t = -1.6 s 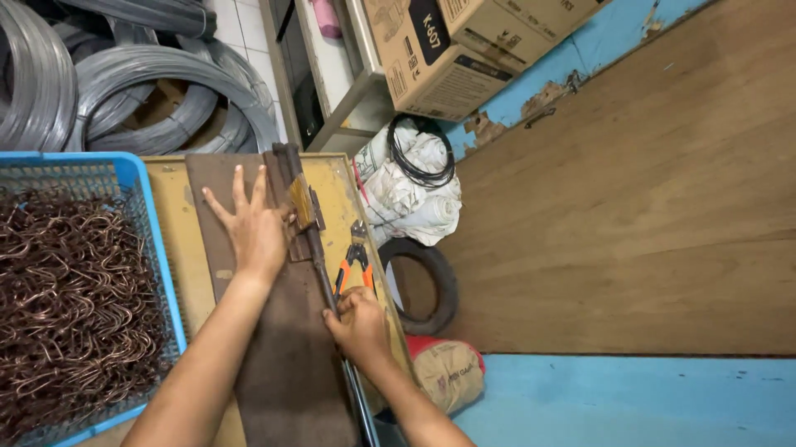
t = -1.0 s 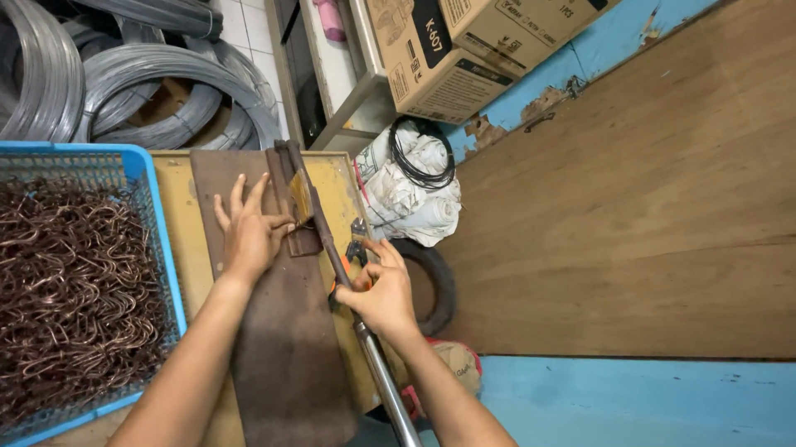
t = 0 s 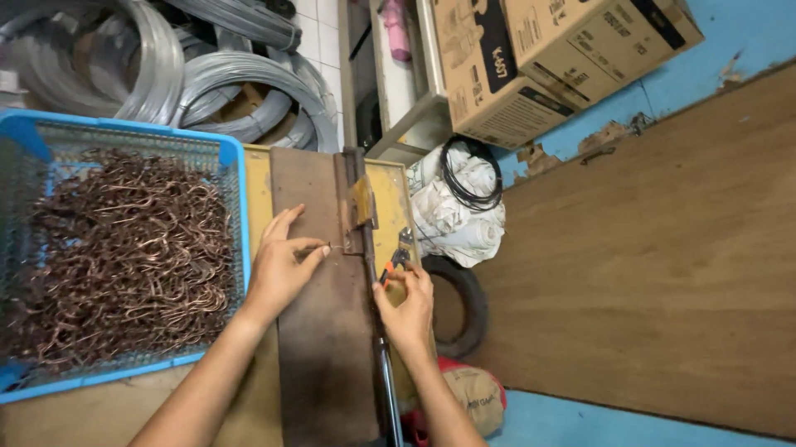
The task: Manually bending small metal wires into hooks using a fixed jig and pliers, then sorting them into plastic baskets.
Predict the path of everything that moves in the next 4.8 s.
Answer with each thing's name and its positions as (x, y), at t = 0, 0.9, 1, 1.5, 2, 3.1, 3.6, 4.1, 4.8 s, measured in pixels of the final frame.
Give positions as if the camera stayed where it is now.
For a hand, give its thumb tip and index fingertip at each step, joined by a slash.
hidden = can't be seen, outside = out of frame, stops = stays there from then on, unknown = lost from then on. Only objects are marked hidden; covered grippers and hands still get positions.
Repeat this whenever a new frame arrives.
metal bending jig lever: (376, 298) (367, 277) stops
short copper-colored wire piece: (337, 247) (197, 208) (196, 210) hidden hidden hidden hidden hidden hidden
short copper-colored wire piece: hidden hidden hidden hidden hidden outside (126, 254) (263, 232) (341, 227)
left hand: (325, 252)/(325, 245) (172, 220)/(162, 206) (174, 220)/(166, 206) (144, 229)/(127, 197) outside outside (107, 271)/(113, 253) (238, 237)/(248, 230) (314, 231)/(323, 223)
right hand: (374, 287)/(388, 279) (210, 202)/(212, 195) (208, 207)/(209, 201) (188, 209)/(187, 209) (142, 165)/(145, 155) outside (140, 249)/(144, 245) (273, 241)/(277, 222) (366, 226)/(356, 236)

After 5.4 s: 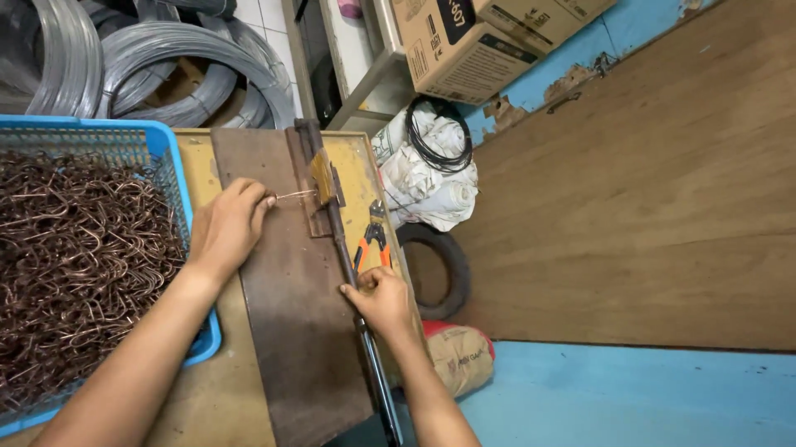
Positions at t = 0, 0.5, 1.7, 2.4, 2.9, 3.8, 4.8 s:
metal bending jig lever: (351, 276) (354, 281) (375, 260) (364, 267) (352, 267) stops
short copper-colored wire piece: (292, 195) (291, 194) (308, 197) (316, 189) stops
left hand: (270, 200)/(270, 202) (271, 198)/(266, 205) (295, 203)/(299, 203) (309, 196)/(309, 193) (310, 194)/(310, 189) (315, 191)/(310, 192) (319, 190)/(316, 190)
right hand: (344, 289)/(360, 284) (351, 301)/(373, 310) (375, 283)/(389, 281) (363, 291)/(378, 288) (353, 292)/(372, 298) (355, 245)/(347, 297) (346, 254)/(338, 303)

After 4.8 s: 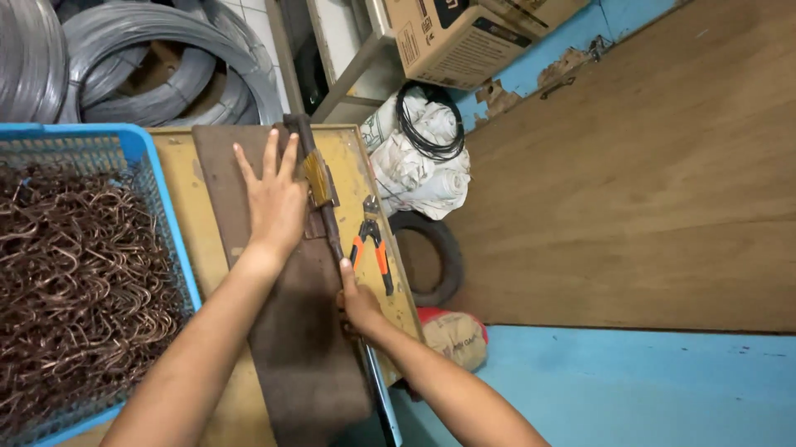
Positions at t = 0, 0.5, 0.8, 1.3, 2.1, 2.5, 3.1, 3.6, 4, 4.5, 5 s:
metal bending jig lever: (343, 271) (342, 269) (344, 270) (347, 280) (385, 278) (359, 280) (339, 271) stops
short copper-colored wire piece: (310, 192) (309, 188) (310, 190) (309, 197) (312, 215) (309, 228) (302, 250) (117, 218) hidden hidden hidden
left hand: (309, 192)/(306, 192) (304, 195)/(307, 196) (304, 201)/(306, 204) (308, 196)/(303, 201) (302, 222)/(298, 216) (299, 243)/(294, 237) (290, 265)/(289, 259) (90, 225)/(88, 221) (46, 246)/(53, 220) outside outside
right hand: (341, 259)/(333, 309) (339, 257)/(333, 310) (347, 257)/(345, 308) (343, 289)/(359, 299) (372, 268)/(385, 268) (353, 285)/(365, 283) (321, 258)/(325, 239) (141, 225)/(140, 205) (108, 225)/(105, 220) outside outside

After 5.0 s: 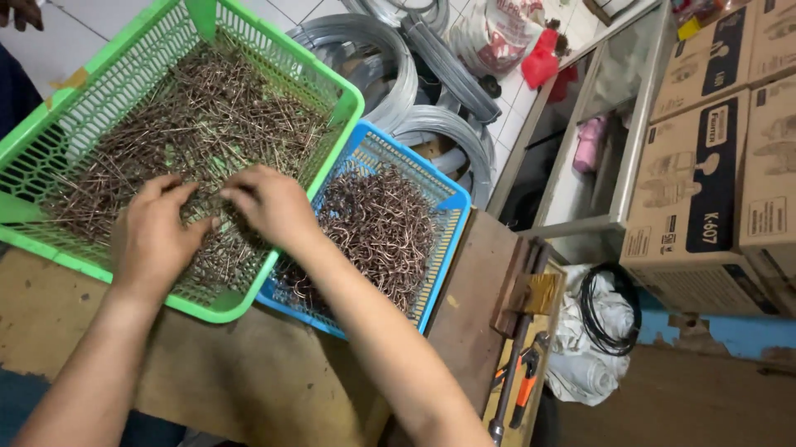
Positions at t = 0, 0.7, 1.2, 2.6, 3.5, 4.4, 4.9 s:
short copper-colored wire piece: hidden (297, 203) (272, 185) (245, 210) (238, 201) (233, 195) (210, 193)
left hand: (216, 220)/(194, 184) (290, 217)/(286, 180) (256, 196)/(259, 177) (239, 224)/(239, 207) (225, 212)/(222, 195) (229, 201)/(216, 194) (203, 209)/(190, 189)
right hand: (221, 195)/(224, 190) (305, 202)/(300, 214) (285, 173)/(279, 190) (242, 203)/(236, 185) (246, 190)/(255, 193) (228, 181)/(242, 173) (216, 183)/(223, 178)

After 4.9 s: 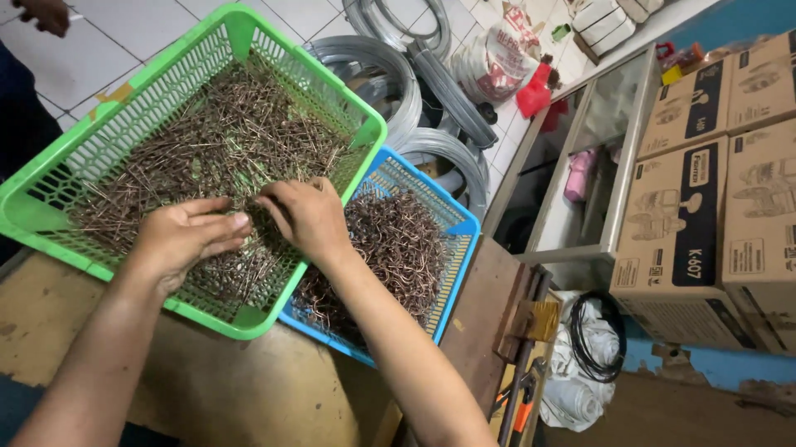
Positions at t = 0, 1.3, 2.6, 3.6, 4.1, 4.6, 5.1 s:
metal bending jig lever: (515, 391) (515, 391) (516, 411) (584, 436) (548, 419) (534, 416) (538, 413)
short copper-colored wire piece: (249, 210) (486, 312) (527, 312) (529, 327) (536, 322) stops
left hand: (242, 226)/(226, 204) (472, 323)/(485, 311) (515, 309)/(511, 307) (518, 323)/(518, 324) (529, 322)/(529, 322) (535, 325)/(530, 329) (535, 325)/(530, 326)
right hand: (257, 201)/(263, 196) (497, 307)/(502, 298) (499, 439)/outside outside outside (532, 431)/(498, 430) (548, 403)/(516, 440)

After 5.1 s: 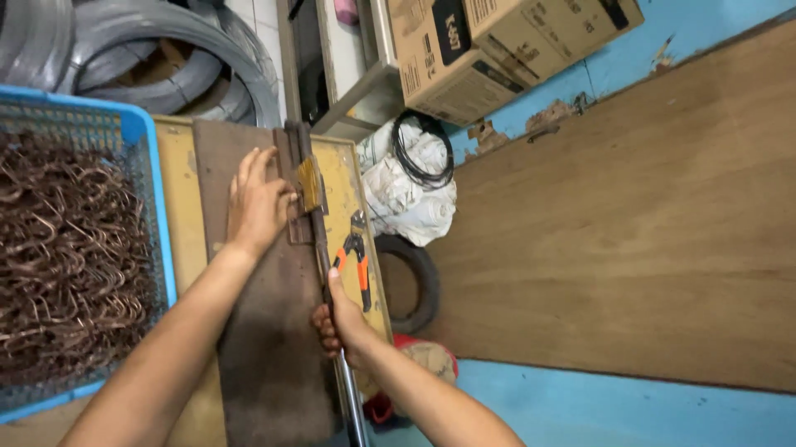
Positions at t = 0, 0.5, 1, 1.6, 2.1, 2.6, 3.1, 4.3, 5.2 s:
metal bending jig lever: (328, 286) (321, 271) (320, 270) (323, 277) (323, 287) (330, 297) (359, 297) (330, 306) (321, 301)
short copper-colored wire piece: (300, 195) (298, 193) (299, 193) (299, 196) (299, 200) (300, 204) (300, 218) (293, 257) (130, 305)
left hand: (296, 196)/(292, 200) (296, 193)/(287, 197) (294, 191)/(294, 195) (285, 211)/(291, 212) (289, 204)/(298, 199) (294, 202)/(293, 194) (292, 220)/(291, 213) (276, 264)/(271, 257) (99, 322)/(98, 313)
right hand: (338, 267)/(322, 323) (334, 268)/(314, 320) (324, 270)/(306, 325) (333, 273)/(314, 325) (319, 312)/(334, 316) (319, 317)/(342, 330) (347, 300)/(366, 303) (321, 312)/(335, 310) (155, 286)/(154, 274)

